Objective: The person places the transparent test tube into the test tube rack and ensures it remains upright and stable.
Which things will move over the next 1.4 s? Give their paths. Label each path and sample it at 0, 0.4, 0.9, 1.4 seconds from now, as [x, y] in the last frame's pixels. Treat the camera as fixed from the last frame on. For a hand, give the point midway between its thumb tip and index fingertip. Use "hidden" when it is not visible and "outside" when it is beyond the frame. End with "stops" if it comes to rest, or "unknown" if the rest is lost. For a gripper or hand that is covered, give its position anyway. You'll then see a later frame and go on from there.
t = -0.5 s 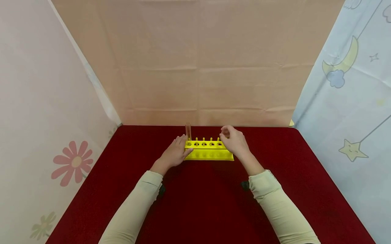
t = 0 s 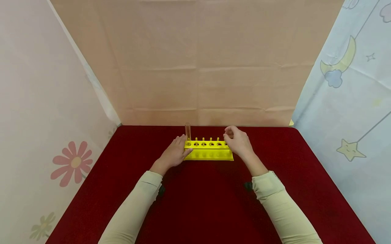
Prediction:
right hand: [228, 134] [231, 134] [235, 135] [237, 135]

